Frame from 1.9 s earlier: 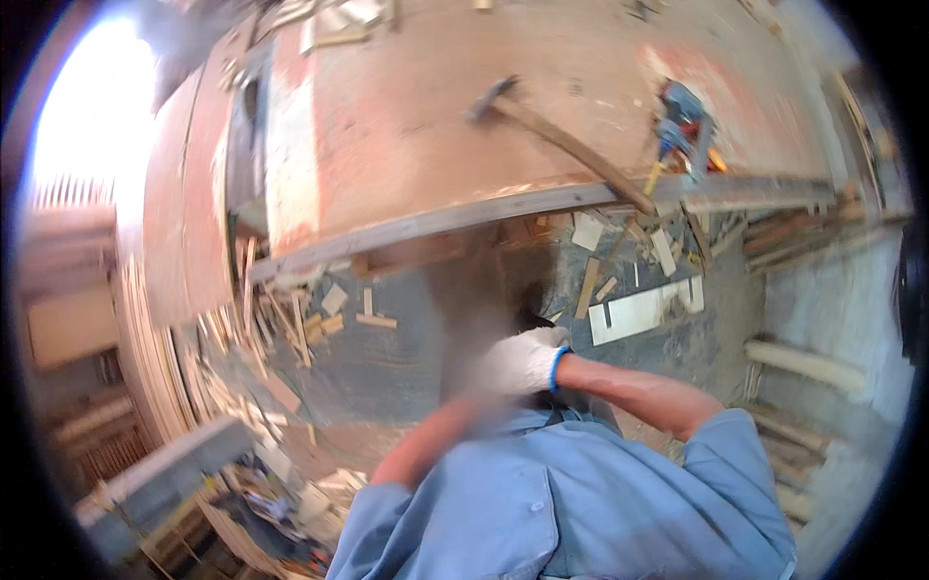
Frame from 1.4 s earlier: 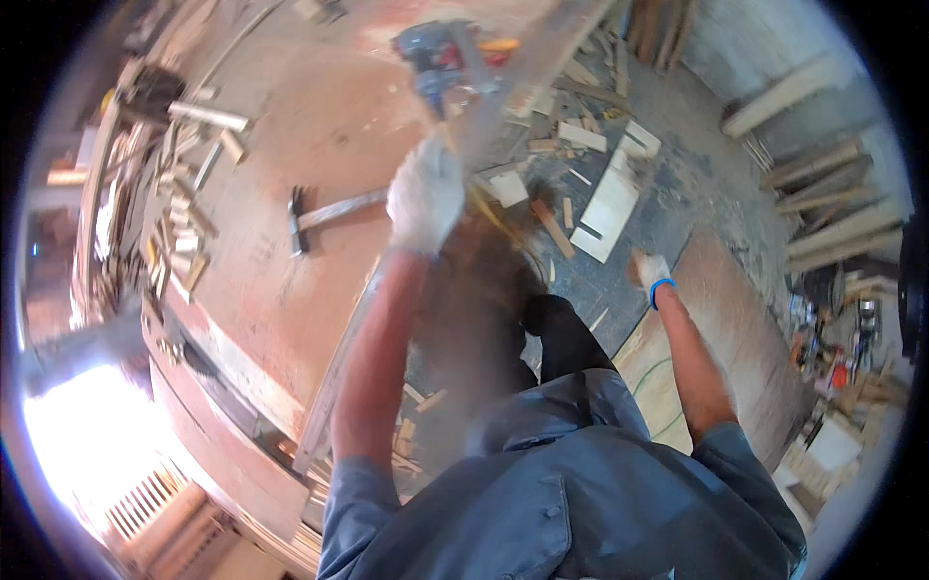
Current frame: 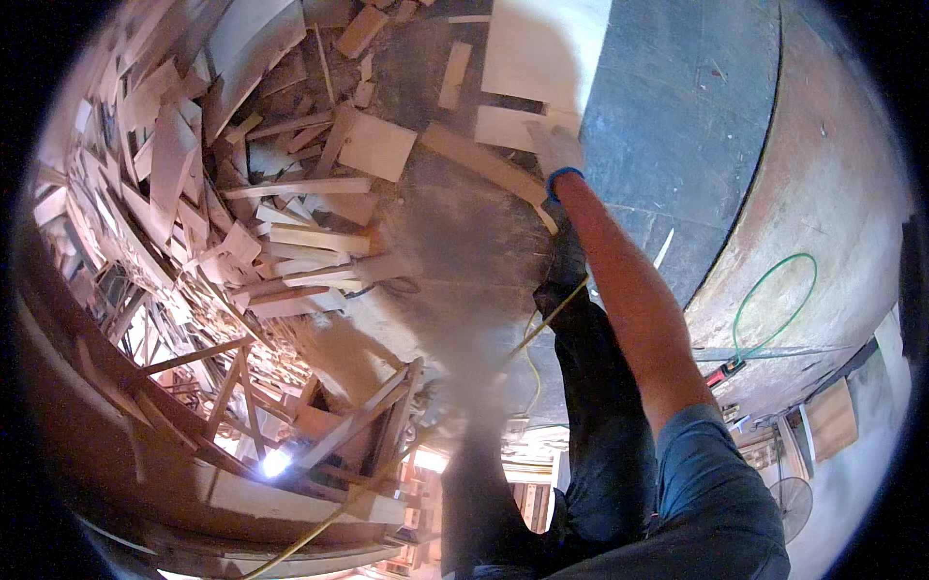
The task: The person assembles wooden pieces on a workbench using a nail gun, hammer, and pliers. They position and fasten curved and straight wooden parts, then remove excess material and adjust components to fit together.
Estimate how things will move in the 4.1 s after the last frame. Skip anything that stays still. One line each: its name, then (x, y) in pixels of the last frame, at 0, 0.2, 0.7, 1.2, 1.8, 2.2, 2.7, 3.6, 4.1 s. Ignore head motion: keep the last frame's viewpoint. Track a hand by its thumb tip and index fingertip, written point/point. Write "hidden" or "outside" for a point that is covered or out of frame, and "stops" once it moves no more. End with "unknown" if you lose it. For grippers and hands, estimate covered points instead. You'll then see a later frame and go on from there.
claw hammer with wooden handle: outside outside outside outside outside outside outside (283, 482) (230, 553)
light curved plywood panel with slots: (544, 51) (525, 27) (432, 7) (430, 15) (191, 178) hidden outside outside outside
right hand: (524, 122)/(552, 131) (548, 104)/(568, 108) (473, 62)/(498, 85) (488, 57)/(498, 68) (612, 54)/(583, 56) unknown

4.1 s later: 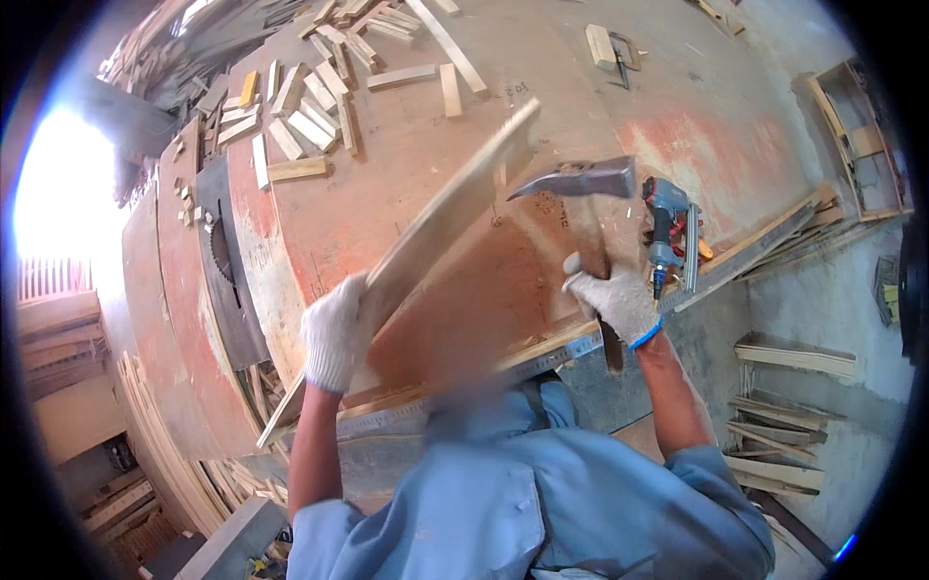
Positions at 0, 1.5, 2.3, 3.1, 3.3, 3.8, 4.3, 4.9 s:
claw hammer with wooden handle: (594, 239) (621, 270) (658, 248) (654, 247) (626, 260) (583, 249) (554, 218) (621, 244)
light curved plywood panel with slots: (414, 249) (449, 292) (450, 290) (453, 291) (447, 295) (427, 281) (412, 238) (435, 280)
dark-stained curved plywood panel with slots: (421, 261) (456, 305) (458, 306) (459, 307) (456, 309) (437, 296) (423, 280) (445, 298)
left hand: (368, 297)/(367, 280) (381, 365)/(408, 325) (386, 369)/(409, 333) (392, 372)/(413, 333) (391, 364)/(413, 331) (382, 333)/(393, 299) (369, 300)/(377, 261) (399, 327)/(398, 316)
right hand: (570, 280)/(570, 271) (598, 298)/(602, 300) (621, 285)/(621, 286) (622, 276)/(619, 285) (602, 293)/(604, 300) (567, 282)/(587, 286) (542, 244)/(566, 252) (593, 264)/(591, 271)

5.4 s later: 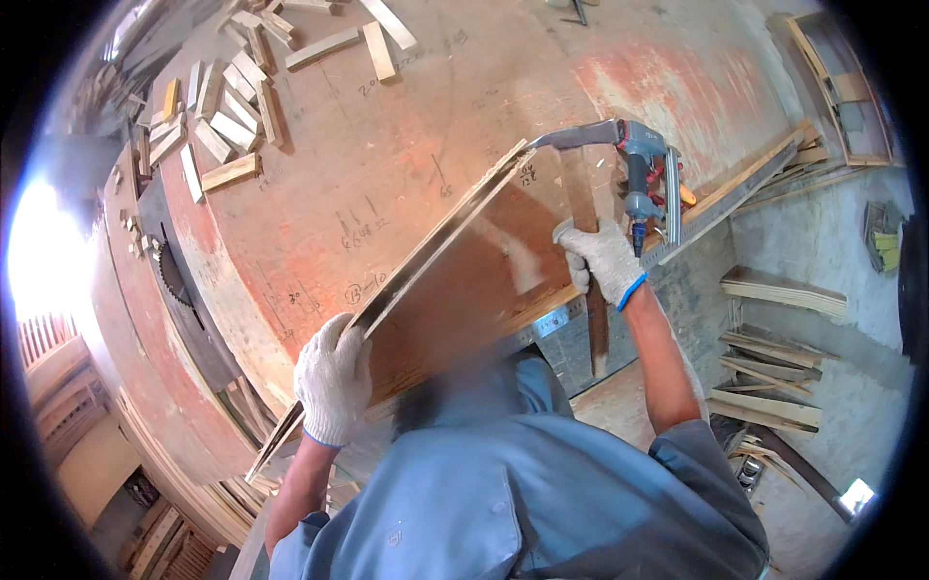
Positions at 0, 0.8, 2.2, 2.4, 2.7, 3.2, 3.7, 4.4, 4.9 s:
claw hammer with wooden handle: (582, 203) (541, 157) (544, 177) (525, 190) (524, 177) (526, 203) (579, 239) (594, 273) (582, 276)
light curved plywood panel with slots: (399, 268) (356, 216) (351, 213) (334, 210) hidden hidden hidden (349, 314) (345, 284)
dark-stained curved plywood panel with slots: (411, 283) (379, 249) (376, 254) (369, 243) (366, 258) (362, 241) (223, 253) (334, 293) (336, 267)
left hand: (362, 345)/(358, 330) (314, 298)/(311, 283) (313, 289)/(308, 279) (298, 280)/(294, 279) (301, 269)/(303, 266) (289, 264)/(288, 264) (132, 296)/(138, 280) (259, 366)/(245, 367) (239, 343)/(226, 340)
right hand: (563, 232)/(564, 239) (537, 189)/(551, 195) (532, 204)/(543, 204) (514, 208)/(526, 214) (507, 194)/(519, 204) (504, 189)/(511, 202) (557, 240)/(560, 256) (572, 293)/(571, 295) (553, 297)/(554, 298)

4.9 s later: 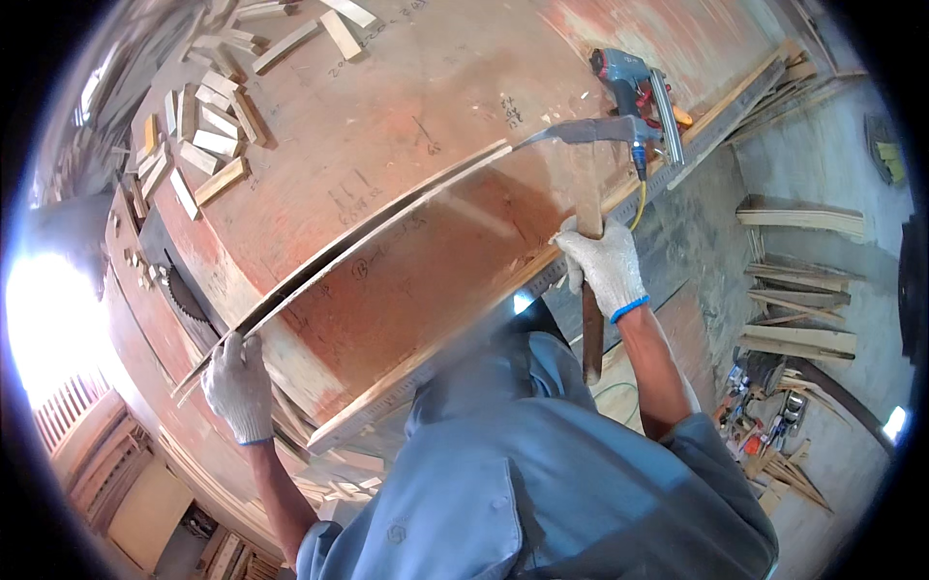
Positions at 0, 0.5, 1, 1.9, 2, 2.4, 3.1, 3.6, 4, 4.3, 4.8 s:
claw hammer with wooden handle: (588, 206) (574, 212) (542, 198) (540, 198) (546, 207) (524, 169) (529, 196) (545, 193) (538, 175) (530, 167) (535, 198)
light curved plywood panel with slots: (348, 261) (345, 255) (341, 238) (340, 237) (348, 253) (333, 216) (338, 229) (344, 234) (343, 206) (330, 205) (332, 224)
dark-stained curved plywood panel with slots: (337, 246) (335, 240) (330, 208) (325, 214) (333, 237) (304, 170) (311, 198) (319, 209) (307, 165) (305, 151) (311, 191)
left hand: (251, 340)/(239, 340) (246, 337)/(237, 339) (229, 313)/(221, 314) (240, 319)/(232, 311) (247, 328)/(238, 319) (229, 274)/(224, 267) (234, 305)/(227, 296) (240, 307)/(230, 300) (231, 272)/(228, 252) (231, 261)/(230, 237) (236, 303)/(230, 295)
right hand: (562, 232)/(564, 234) (544, 228)/(545, 235) (519, 218)/(530, 227) (512, 216)/(516, 228) (518, 227)/(525, 240) (502, 183)/(512, 195) (506, 201)/(512, 213) (520, 207)/(530, 218) (510, 183)/(527, 194) (507, 175)/(520, 185) (505, 199)/(518, 214)

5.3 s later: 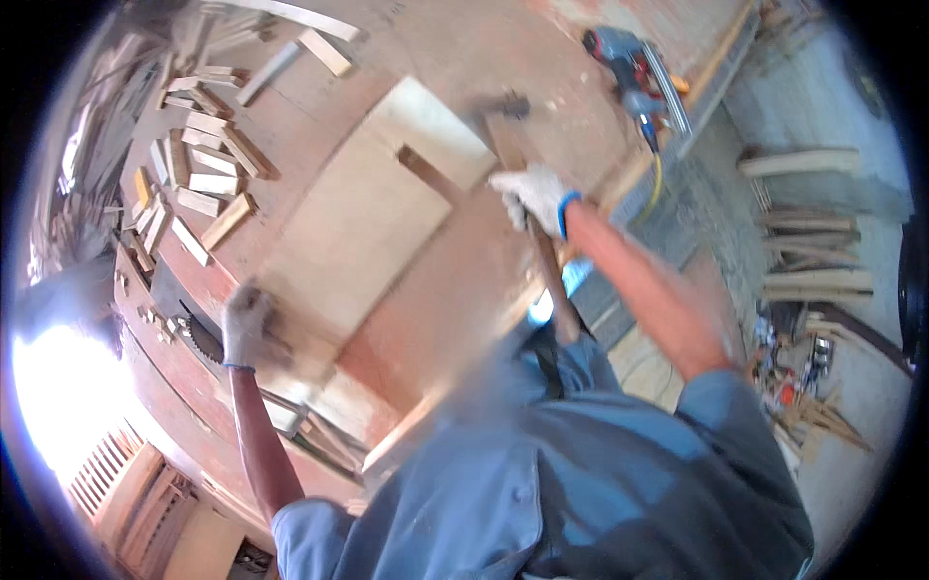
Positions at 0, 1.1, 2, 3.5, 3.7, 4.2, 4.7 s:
claw hammer with wooden handle: (523, 181) (556, 135) (638, 151) (602, 192) (606, 199) (606, 208) (602, 207)
light curved plywood panel with slots: (348, 232) (361, 356) (241, 326) (319, 327) (330, 303) (380, 274) (391, 272)
dark-stained curved plywood panel with slots: hidden (322, 316) hidden hidden hidden (352, 226) (337, 255)
left hand: (269, 304)/(261, 285) (320, 381)/(307, 379) (216, 348)/(223, 341) (343, 337)/(342, 333) (339, 332)/(345, 329) (352, 274)/(343, 260) (338, 251)/(326, 246)
right hand: (496, 185)/(506, 198) (552, 125)/(548, 134) (636, 166)/(635, 178) (599, 199)/(603, 210) (599, 208)/(600, 216) (597, 220)/(598, 231) (593, 222)/(601, 237)

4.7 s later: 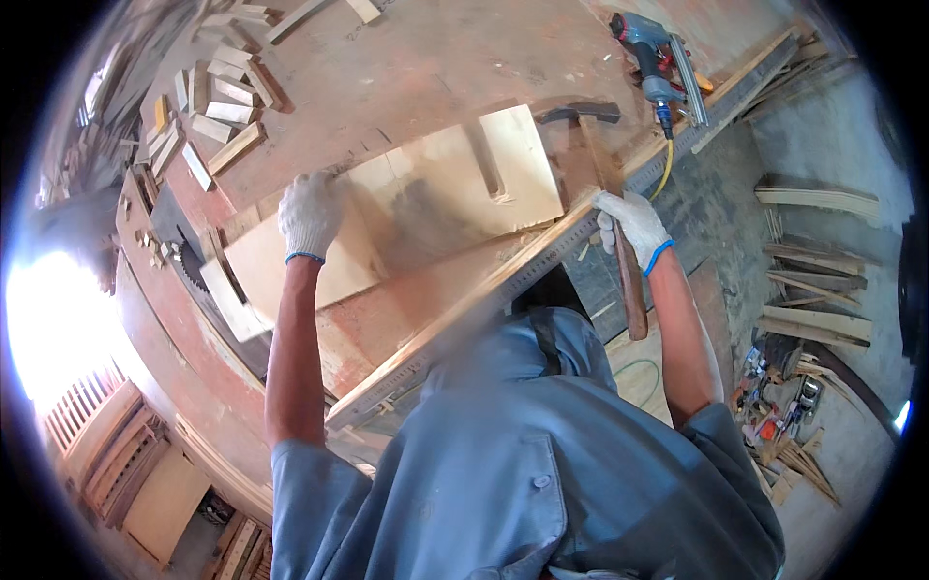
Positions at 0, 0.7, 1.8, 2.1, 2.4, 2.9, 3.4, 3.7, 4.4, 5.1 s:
claw hammer with wooden handle: (608, 181) (693, 118) (620, 205) (553, 169) (547, 173) (599, 221) (570, 241) (539, 234) (579, 225) (656, 132)
light curved plywood panel with slots: (385, 215) (426, 252) (462, 255) (439, 232) (438, 222) (448, 276) (458, 269) (448, 257) (453, 263) (332, 177)
dark-stained curved plywood panel with slots: (333, 186) (302, 227) (332, 270) (319, 186) (323, 187) (391, 229) (429, 236) (416, 221) (427, 229) (443, 236)
left hand: (336, 187)/(326, 182) (372, 246)/(360, 246) (424, 272)/(416, 269) (386, 229)/(377, 224) (385, 237)/(373, 232) (355, 250)/(337, 228) (390, 304)/(383, 284) (392, 288)/(375, 284) (395, 302)/(376, 296) (280, 263)/(274, 260)
right hand: (597, 194)/(603, 211) (653, 182)/(658, 178) (627, 258)/(634, 245) (563, 207)/(574, 192) (561, 212)/(574, 200) (609, 269)/(618, 262) (582, 314)/(589, 315) (546, 295)/(555, 297) (582, 293)/(583, 292) (643, 157)/(652, 169)

